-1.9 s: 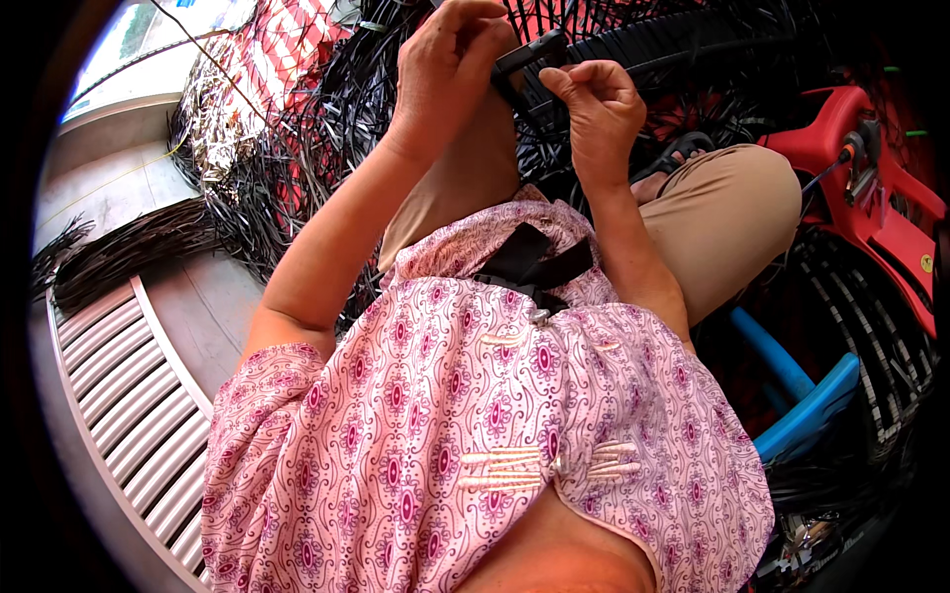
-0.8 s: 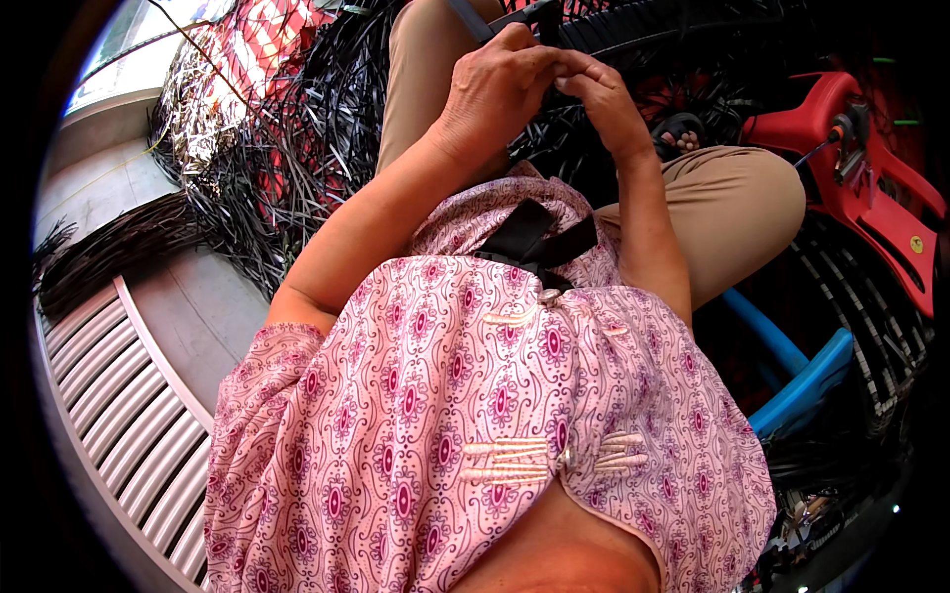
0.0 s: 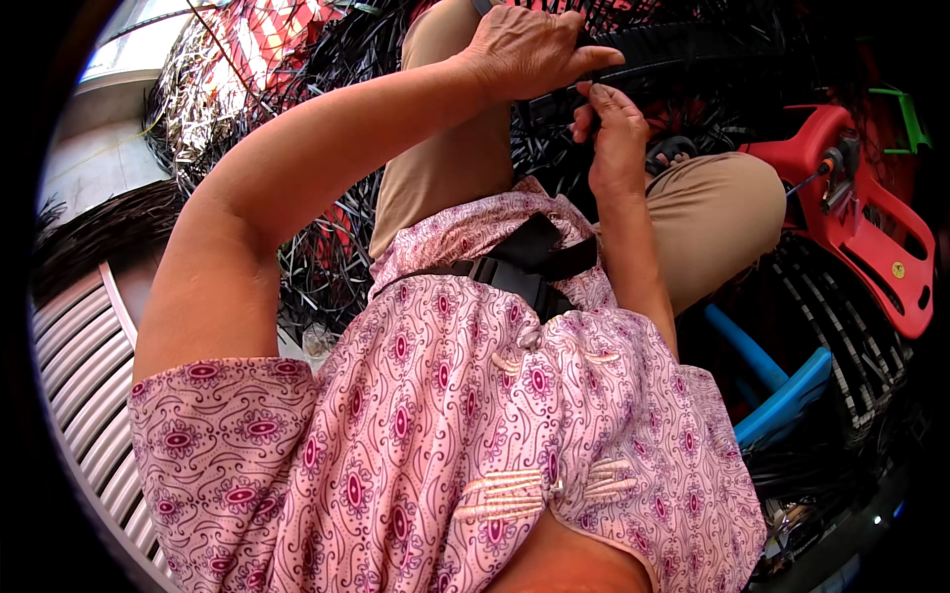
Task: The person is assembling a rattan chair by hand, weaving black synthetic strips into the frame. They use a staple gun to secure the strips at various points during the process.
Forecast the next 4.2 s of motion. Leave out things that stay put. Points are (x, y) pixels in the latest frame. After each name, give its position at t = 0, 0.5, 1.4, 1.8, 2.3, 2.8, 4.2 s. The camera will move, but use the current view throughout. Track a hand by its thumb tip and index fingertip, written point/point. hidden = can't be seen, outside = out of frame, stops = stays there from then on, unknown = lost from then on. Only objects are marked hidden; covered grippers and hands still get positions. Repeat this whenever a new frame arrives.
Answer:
black woven rattan chair frame: (653, 42) (654, 42) (677, 44) stops
black synthetic rattan strip: (591, 82) (593, 86) (597, 76) (602, 73) (601, 71) (606, 70) (613, 72)
left hand: (601, 61)/(565, 35) (589, 67)/(605, 55) (616, 14)/(593, 50) (587, 46)/(598, 53) (585, 52)/(599, 50) (592, 56)/(610, 50) (600, 59)/(613, 54)
right hand: (599, 85)/(581, 85) (604, 89)/(589, 91) (609, 83)/(588, 91) (612, 82)/(593, 94) (610, 79)/(589, 96) (613, 75)/(590, 93) (616, 83)/(598, 96)

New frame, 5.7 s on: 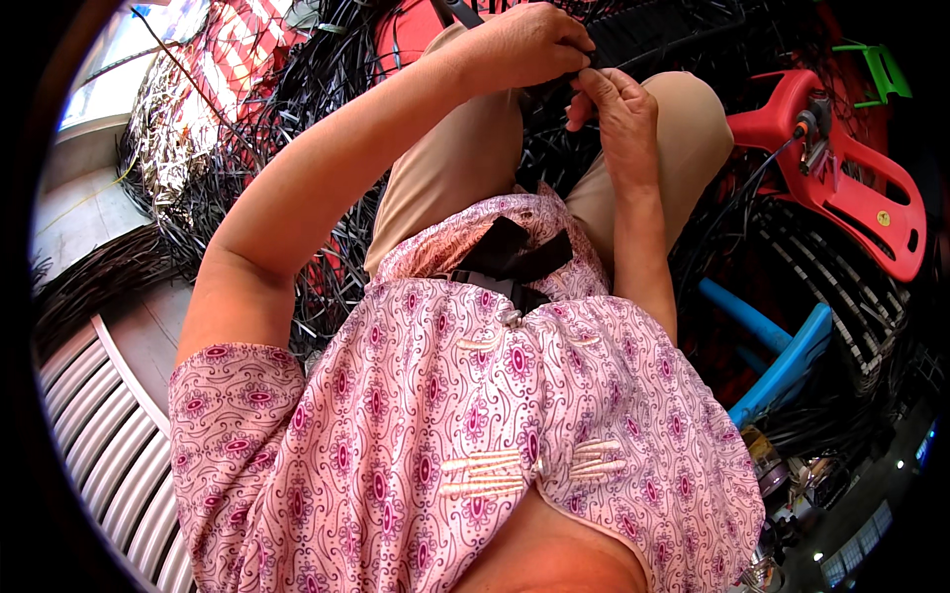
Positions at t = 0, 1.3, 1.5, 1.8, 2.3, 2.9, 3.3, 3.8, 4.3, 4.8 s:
black woven rattan chair frame: (646, 30) (660, 42) (641, 33) (643, 41) (641, 43) (636, 35) (634, 33) (637, 33) stops
left hand: (577, 62)/(581, 46) (585, 60)/(568, 50) (543, 62)/(540, 46) (567, 80)/(560, 52) (565, 83)/(563, 53) (574, 92)/(569, 63) (567, 51)/(566, 43) (576, 50)/(563, 45) (548, 51)/(544, 43) (569, 41)/(557, 47)

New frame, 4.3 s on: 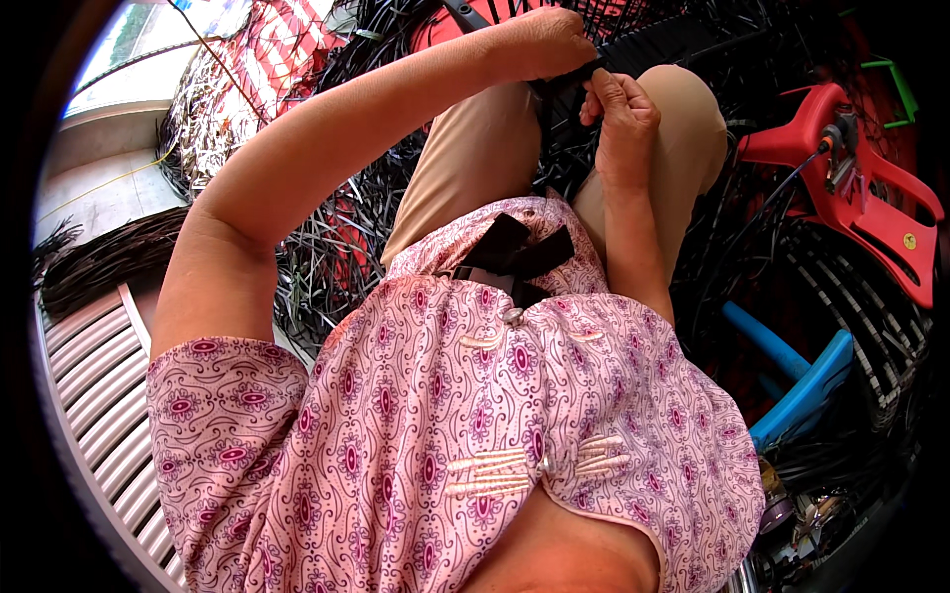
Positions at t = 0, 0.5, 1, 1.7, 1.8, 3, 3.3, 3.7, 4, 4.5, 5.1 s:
left hand: (563, 59)/(560, 51) (579, 48)/(569, 54) (584, 56)/(576, 63) (578, 41)/(584, 28) (576, 46)/(585, 26) (582, 51)/(586, 47) (589, 48)/(596, 45) (593, 42)/(594, 30) (594, 47)/(590, 34) (577, 44)/(583, 37) (584, 46)/(584, 46)

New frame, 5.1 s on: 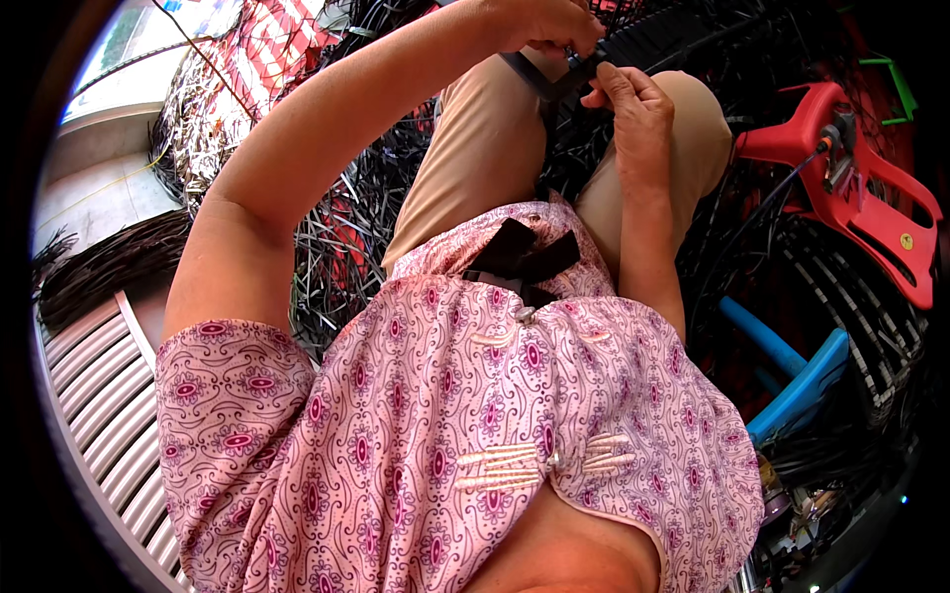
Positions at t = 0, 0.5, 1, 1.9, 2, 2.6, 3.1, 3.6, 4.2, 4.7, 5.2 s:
black synthetic rattan strip: (598, 56) (605, 64) (601, 72) (583, 76) (584, 74) (595, 73) (600, 68) (602, 67) (598, 61) stops
left hand: (584, 47)/(584, 48) (596, 50)/(591, 37) (592, 49)/(586, 38) (568, 47)/(567, 37) (565, 48)/(569, 37) (573, 48)/(581, 36) (593, 55)/(595, 51) (580, 50)/(585, 45) (585, 44)/(586, 34) (585, 51)/(591, 47) (580, 46)/(586, 42)
right hand: (600, 65)/(591, 79) (604, 63)/(591, 82) (596, 75)/(586, 79) (591, 86)/(577, 96) (588, 84)/(574, 97) (603, 82)/(588, 99) (606, 78)/(589, 93) (606, 73)/(592, 92) (602, 68)/(590, 89) (602, 65)/(588, 84) (600, 65)/(589, 79)

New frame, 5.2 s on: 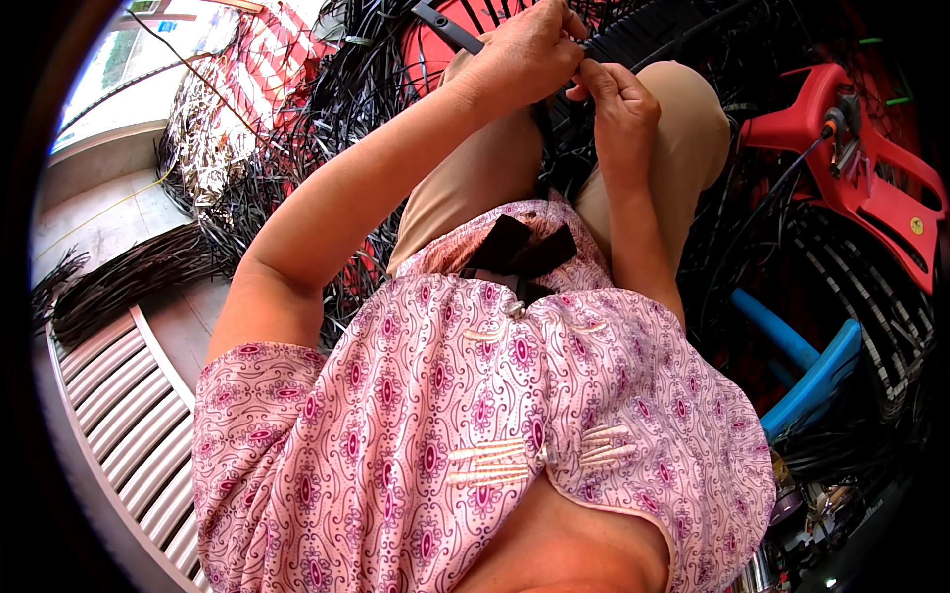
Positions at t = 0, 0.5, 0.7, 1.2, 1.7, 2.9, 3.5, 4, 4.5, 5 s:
gray pneumatic staple gun: (842, 129) (842, 129) (842, 129) (842, 129) (842, 129) (851, 109) (853, 124) (907, 154) (707, 85) (676, 74)
black woven rattan chair frame: (626, 30) (625, 29) (621, 28) (622, 27) (624, 28) (635, 27) (614, 25) (612, 32) (593, 26) (591, 7)
black synthetic rattan strip: (583, 53) (578, 51) (576, 51) (579, 50) (582, 53) (560, 65) (563, 68) (567, 57) (569, 47) (582, 42)
left hand: (566, 42)/(572, 38) (567, 42)/(571, 34) (566, 43)/(573, 34) (566, 44)/(577, 43) (569, 46)/(572, 47) (532, 56)/(541, 51) (536, 65)/(543, 54) (554, 52)/(556, 43) (560, 37)/(560, 37) (570, 36)/(568, 40)
right hand: (587, 60)/(578, 75) (583, 58)/(575, 74) (583, 56)/(575, 74) (584, 56)/(574, 74) (584, 59)/(574, 77) (836, 133)/(852, 148) (843, 115)/(846, 125) unknown

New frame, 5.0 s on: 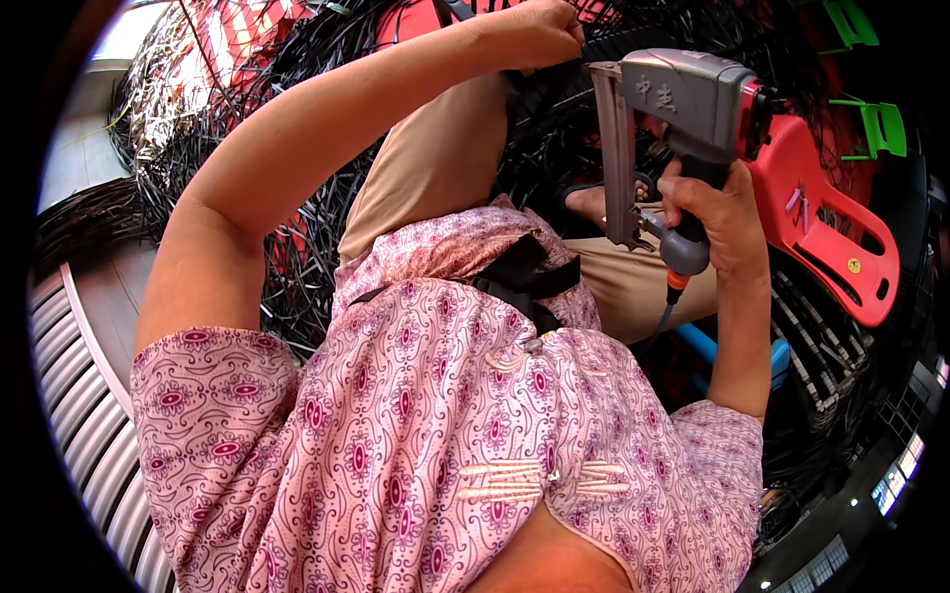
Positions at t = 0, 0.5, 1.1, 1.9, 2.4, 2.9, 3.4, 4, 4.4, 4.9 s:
gray pneumatic staple gun: (686, 133) (678, 125) (666, 115) (663, 106) (663, 96) (710, 119) (844, 163) (823, 181) (817, 203) hidden
black woven rattan chair frame: (601, 27) (609, 22) (612, 17) (609, 13) (609, 19) (599, 47) (609, 47) (681, 42) (621, 37) (635, 62)
left hand: (568, 52)/(563, 55) (573, 54)/(574, 58) (575, 57)/(579, 59) (577, 54)/(581, 62) (576, 51)/(579, 57) outside (531, 8)/outside (553, 95)/(522, 79) (553, 102)/(510, 84) (613, 54)/(558, 37)
right hand: (667, 181)/(670, 174) (666, 177)/(670, 175) (662, 167)/(668, 168) (668, 158)/(670, 156) (673, 152)/(662, 131) (719, 156)/(719, 150) (879, 185)/(856, 160) (811, 173)/(819, 175) (815, 185)/(820, 204) (806, 107)/(821, 95)

